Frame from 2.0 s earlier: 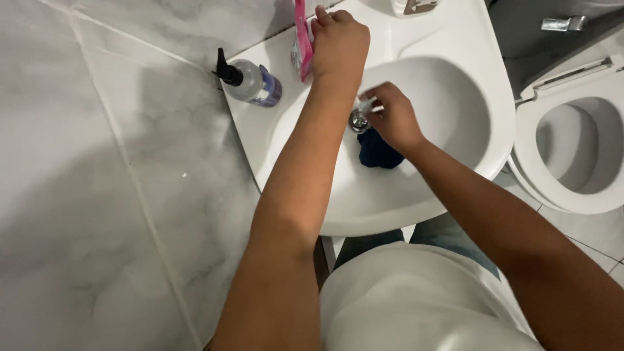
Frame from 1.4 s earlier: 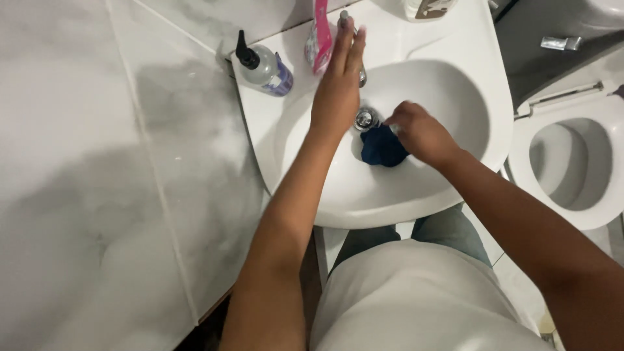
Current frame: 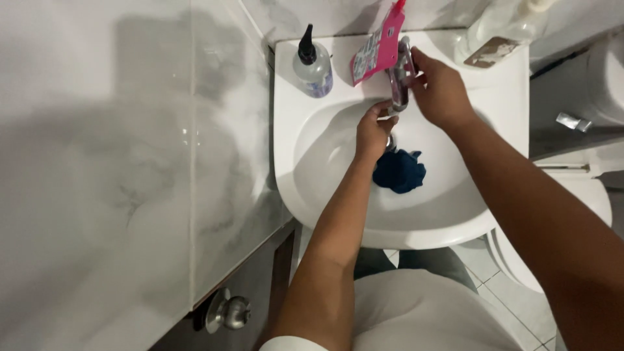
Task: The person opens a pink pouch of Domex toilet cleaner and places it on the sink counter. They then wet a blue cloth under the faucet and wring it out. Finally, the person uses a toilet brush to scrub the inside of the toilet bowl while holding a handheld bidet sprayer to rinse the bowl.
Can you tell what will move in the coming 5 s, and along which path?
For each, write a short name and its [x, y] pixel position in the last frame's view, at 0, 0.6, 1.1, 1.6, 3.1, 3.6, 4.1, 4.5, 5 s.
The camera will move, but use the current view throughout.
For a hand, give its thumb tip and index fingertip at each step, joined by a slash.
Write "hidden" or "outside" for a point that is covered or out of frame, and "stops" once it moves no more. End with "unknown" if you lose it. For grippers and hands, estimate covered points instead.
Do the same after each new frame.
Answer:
small clear plastic cap: [388, 114] [393, 115] [394, 121] [403, 156] [419, 171] [407, 157] [389, 120] [388, 120] [391, 174]
left hand: [394, 121]/[392, 106] [399, 117]/[393, 106] [390, 126]/[389, 111] [398, 162]/[394, 153] [382, 184]/[378, 175] [414, 166]/[417, 151] [403, 121]/[394, 108] [399, 120]/[390, 114] [403, 180]/[392, 168]
right hand: [415, 83]/[414, 50] [425, 112]/[415, 114] [418, 138]/[415, 131] [408, 165]/[406, 151] [426, 173]/[417, 166] [417, 152]/[406, 160] [416, 164]/[415, 163] [416, 176]/[415, 174] [422, 175]/[419, 174]

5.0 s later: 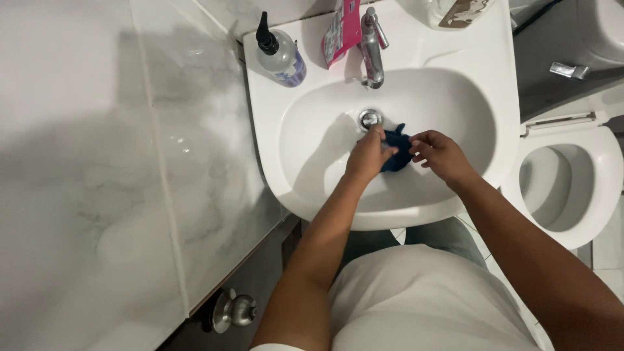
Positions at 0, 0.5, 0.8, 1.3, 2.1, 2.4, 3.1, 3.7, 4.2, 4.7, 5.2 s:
pink toilet cleaner pouch: [341, 33] [341, 33] [341, 33] [341, 33] [341, 33] [345, 21] [460, 148] outside [621, 276] [619, 278] [598, 279]
small clear plastic cap: [384, 145] [380, 143] [377, 142] [372, 140] [358, 132] [340, 148] hidden hidden hidden hidden hidden
chrome faucet lever: [379, 32] [379, 32] [379, 32] [377, 34] [377, 59] stops
left hand: [396, 150]/[384, 139] [382, 150]/[383, 145] [384, 156]/[384, 156] [381, 143]/[384, 136] [366, 138]/[362, 128] [348, 154]/[349, 146] [414, 153]/[412, 141] [588, 243]/[558, 241] [602, 262]/[566, 258] [600, 263]/[567, 257] [597, 267]/[570, 262]
right hand: [415, 142]/[413, 142] [421, 139]/[420, 139] [422, 116]/[421, 115] [386, 50]/[384, 39] [365, 63]/[374, 38] [351, 26]/[360, 35] [497, 143]/[482, 145] [618, 256]/[616, 248] [622, 269]/[600, 265] [622, 271]/[595, 266] [589, 273]/[569, 268]

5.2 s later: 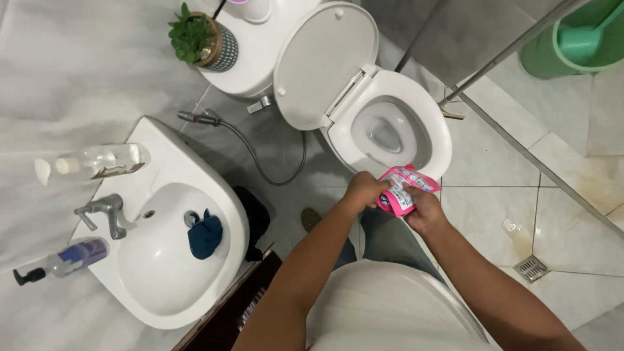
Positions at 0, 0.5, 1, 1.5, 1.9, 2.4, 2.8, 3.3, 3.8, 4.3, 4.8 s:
pink toilet cleaner pouch: [405, 190] [397, 194] [388, 196] [389, 201] [420, 207] [417, 208] [430, 209] [435, 176] [437, 185] [429, 191] [413, 192]
left hand: [389, 185]/[379, 191] [382, 188]/[372, 195] [370, 194]/[360, 200] [372, 199]/[362, 205] [404, 205]/[393, 209] [401, 205]/[391, 210] [413, 208]/[403, 212] [414, 182]/[403, 185] [417, 190]/[408, 194] [409, 206]/[401, 199] [391, 206]/[388, 189]
right hand: [410, 185]/[407, 186] [400, 190]/[400, 189] [385, 196]/[390, 192] [386, 200]/[391, 197] [418, 205]/[422, 201] [415, 204]/[420, 197] [430, 209]/[435, 202] [432, 175]/[437, 170] [437, 186]/[441, 180] [425, 202]/[429, 187] [425, 197]/[417, 182]

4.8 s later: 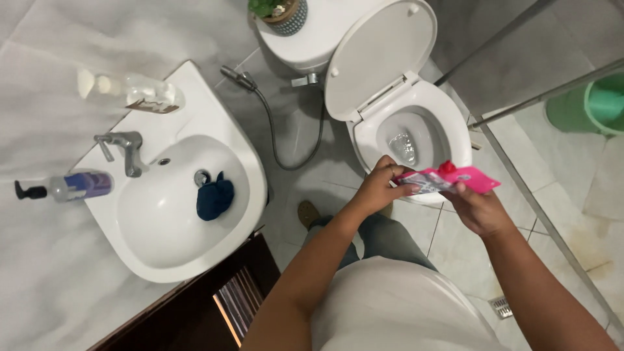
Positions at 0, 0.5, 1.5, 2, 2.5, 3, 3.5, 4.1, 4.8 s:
pink toilet cleaner pouch: [444, 179] [379, 169] [235, 216] [234, 223] [232, 224] [234, 219] [221, 212] [189, 215] [160, 204]
small clear plastic cap: hidden hidden [185, 219] [160, 232] [173, 219] [180, 214] hidden hidden hidden
left hand: [415, 191]/[413, 175] [320, 163]/[325, 155] [189, 225]/[191, 206] [151, 229]/[162, 226] [168, 221]/[172, 212] [176, 218]/[177, 205] [205, 227]/[210, 220] [192, 227]/[194, 227] [169, 224]/[172, 231]
right hand: [458, 185]/[452, 170] [407, 158]/[392, 156] [243, 202]/[243, 206] [237, 210]/[243, 213] [233, 213]/[241, 213] [238, 209]/[245, 209] [227, 207]/[229, 202] [186, 213]/[184, 212] [176, 207]/[178, 199]

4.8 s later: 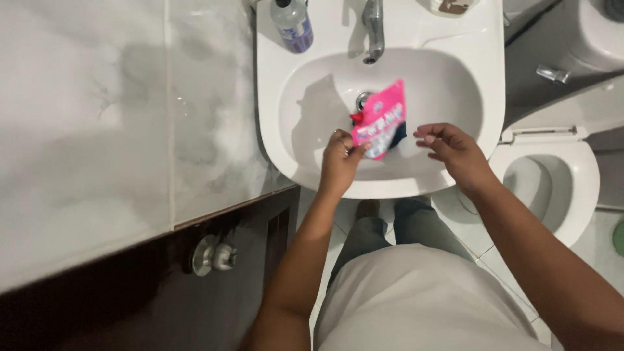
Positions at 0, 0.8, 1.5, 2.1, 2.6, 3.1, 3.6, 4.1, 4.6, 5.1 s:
pink toilet cleaner pouch: [380, 121] [331, 10] [328, 18] stops
small clear plastic cap: hidden hidden hidden [368, 82] [368, 67] stops
chrome faucet lever: [373, 10] [373, 10] [373, 10] [357, 10] [362, 8] [376, 5] stops
left hand: [372, 148]/[361, 158] [335, 33]/[335, 31] [354, 94]/[345, 79] [368, 83]/[369, 71] [369, 68]/[371, 60] [364, 70]/[368, 64] [369, 70]/[372, 64] [368, 70]/[369, 63] [356, 62]/[373, 67] [346, 55]/[377, 53]
right hand: [428, 139]/[422, 130] [474, 131]/[462, 127] [396, 47]/[402, 31] [368, 17]/outside [374, 13]/outside [379, 51]/[373, 51] [374, 58]/[370, 64] [369, 44]/[369, 52] stops

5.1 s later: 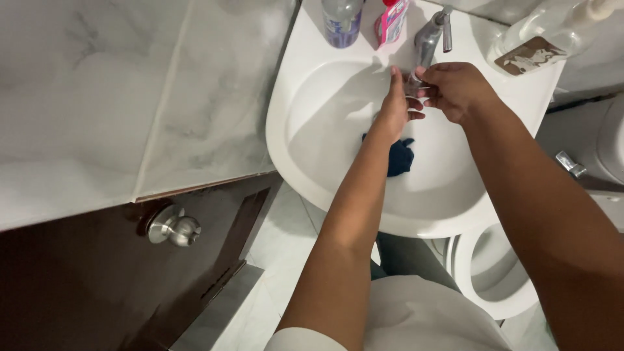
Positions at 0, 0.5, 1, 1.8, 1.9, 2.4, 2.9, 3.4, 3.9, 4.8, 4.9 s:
pink toilet cleaner pouch: [392, 21] [392, 21] [392, 21] [392, 21] [392, 21] [392, 21] [384, 21] [370, 145] [376, 170] [422, 179] [423, 184]
small clear plastic cap: [410, 89] [410, 87] hidden hidden hidden [353, 149] [342, 122] [368, 127] [398, 140] [449, 163] [449, 163]
chrome faucet lever: [448, 33] [448, 33] [448, 33] [435, 30] [436, 30] [433, 31] stops
left hand: [392, 68]/[420, 79] [382, 66]/[420, 77] [402, 78]/[415, 76] [402, 111]/[409, 91] [394, 123]/[401, 103] [353, 157]/[352, 142] [347, 135]/[343, 111] [374, 136]/[367, 125] [370, 168]/[368, 164] [452, 173]/[443, 151] [450, 173]/[442, 157]
right hand: [422, 71]/[418, 79] [420, 68]/[416, 77] [424, 69]/[432, 70] [433, 38]/[431, 53] [433, 43]/[435, 56] [379, 48]/outside [388, 29]/[385, 9] [378, 128]/[378, 130] [389, 170]/[387, 169] [447, 173]/[445, 176] [446, 179]/[445, 182]

